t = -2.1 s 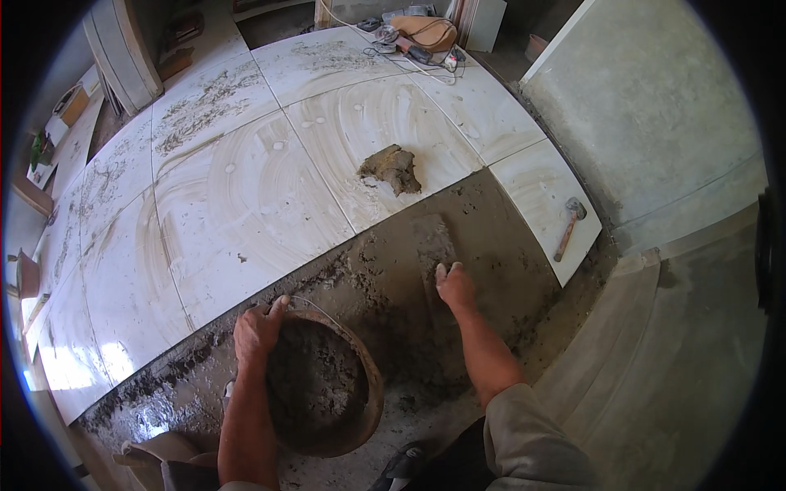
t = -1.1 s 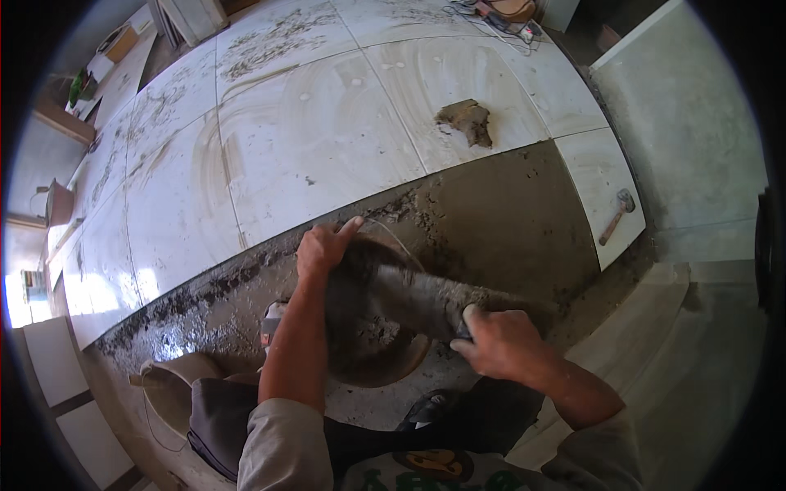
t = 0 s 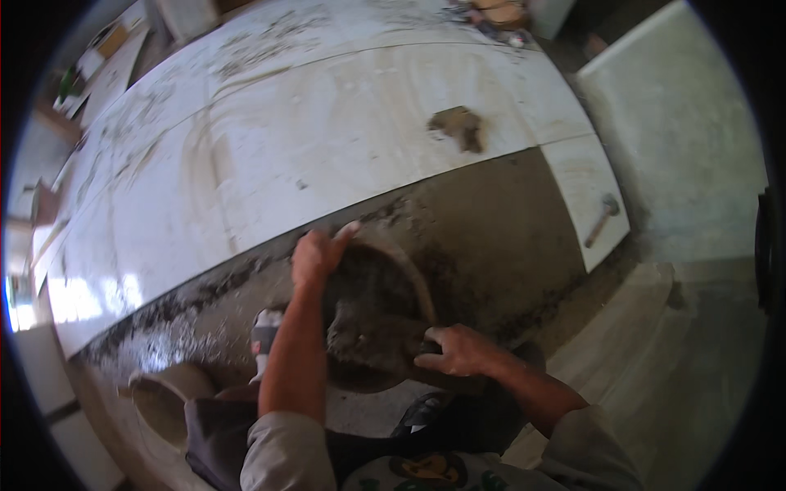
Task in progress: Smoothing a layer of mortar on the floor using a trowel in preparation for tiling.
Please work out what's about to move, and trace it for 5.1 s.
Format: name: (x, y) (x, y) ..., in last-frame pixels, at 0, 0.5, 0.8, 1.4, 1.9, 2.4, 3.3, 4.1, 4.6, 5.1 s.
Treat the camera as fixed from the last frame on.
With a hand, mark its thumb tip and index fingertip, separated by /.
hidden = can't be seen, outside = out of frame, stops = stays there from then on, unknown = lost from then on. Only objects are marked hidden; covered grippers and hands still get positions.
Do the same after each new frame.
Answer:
rectangular mortar trowel: (405, 347) (496, 277) (498, 227) (514, 216) (518, 201) (515, 218) (503, 194) (502, 185) (504, 201) (505, 180)
bucket of mortar with wire handle: (370, 314) (350, 318) (338, 319) (344, 318) (334, 314) (336, 315) (334, 312) (334, 315) (333, 314) (344, 316)
left hand: (352, 228)/(325, 248) (333, 231)/(312, 248) (317, 232)/(299, 254) (319, 231)/(304, 253) (307, 231)/(297, 252) (310, 231)/(298, 253) (304, 232)/(292, 259) (304, 236)/(293, 253) (304, 235)/(294, 253) (315, 236)/(301, 254)
right hand: (418, 361)/(431, 348) (503, 280)/(501, 286) (507, 219)/(503, 229) (522, 204)/(516, 216) (522, 189)/(518, 200) (529, 208)/(520, 220) (508, 183)/(509, 195) (507, 169)/(506, 181) (512, 188)/(511, 204) (515, 164)/(512, 170)

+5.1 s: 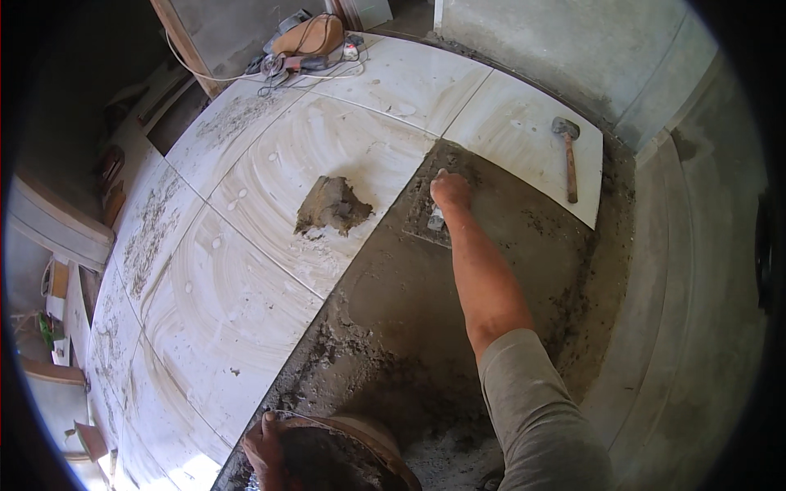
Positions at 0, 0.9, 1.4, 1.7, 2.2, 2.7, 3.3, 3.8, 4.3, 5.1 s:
rectangular mortar trowel: (441, 200) (448, 252) (502, 243) (506, 251) (486, 230) (548, 276) (443, 459) (428, 483) outside (622, 326)
bucket of mortar with wire handle: (341, 464) (340, 465) (339, 463) (339, 462) (331, 459) (334, 458) (345, 461) (352, 464) (357, 454) (332, 456)
left hand: (266, 413)/(273, 427) (264, 413)/(271, 427) (263, 409)/(272, 423) (259, 409)/(269, 426) (255, 406)/(268, 423) (259, 400)/(269, 418) (266, 398)/(264, 409) (275, 401)/(273, 415) (282, 392)/(277, 404) (259, 392)/(266, 415)
right hand: (437, 176)/(441, 182) (440, 245)/(459, 254) (502, 223)/(514, 236) (510, 232)/(522, 246) (486, 216)/(501, 228) (550, 263)/(559, 276) (487, 479)/(500, 455) outside outside (600, 318)/(608, 311)

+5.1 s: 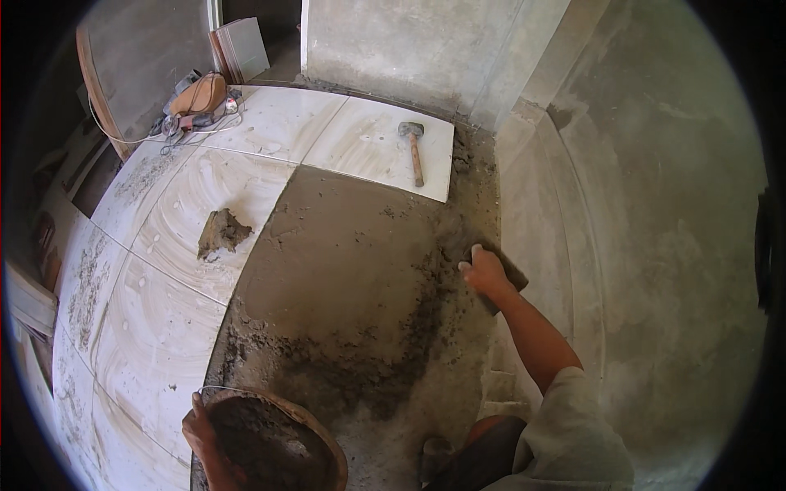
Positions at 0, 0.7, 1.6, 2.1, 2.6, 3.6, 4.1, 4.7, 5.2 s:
rectangular mortar trowel: (489, 268) (441, 258) (429, 245) (396, 249) (393, 272) (358, 272) (383, 314) (487, 313) (480, 331)
right hand: (462, 266)/(471, 260) (443, 249)/(457, 255) (430, 233)/(441, 243) (396, 239)/(409, 249) (391, 264)/(405, 271) (356, 264)/(372, 267) (388, 304)/(405, 305) (464, 335)/(477, 332) (457, 351)/(469, 348)

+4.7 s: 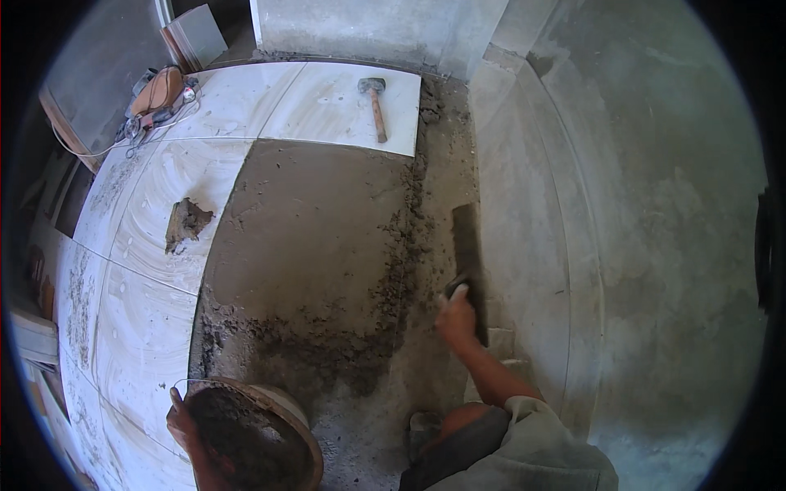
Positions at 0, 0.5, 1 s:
rectangular mortar trowel: (467, 273) (460, 293) (443, 318)
right hand: (442, 298)/(457, 293) (436, 316)/(450, 312) (449, 328)/(440, 332)

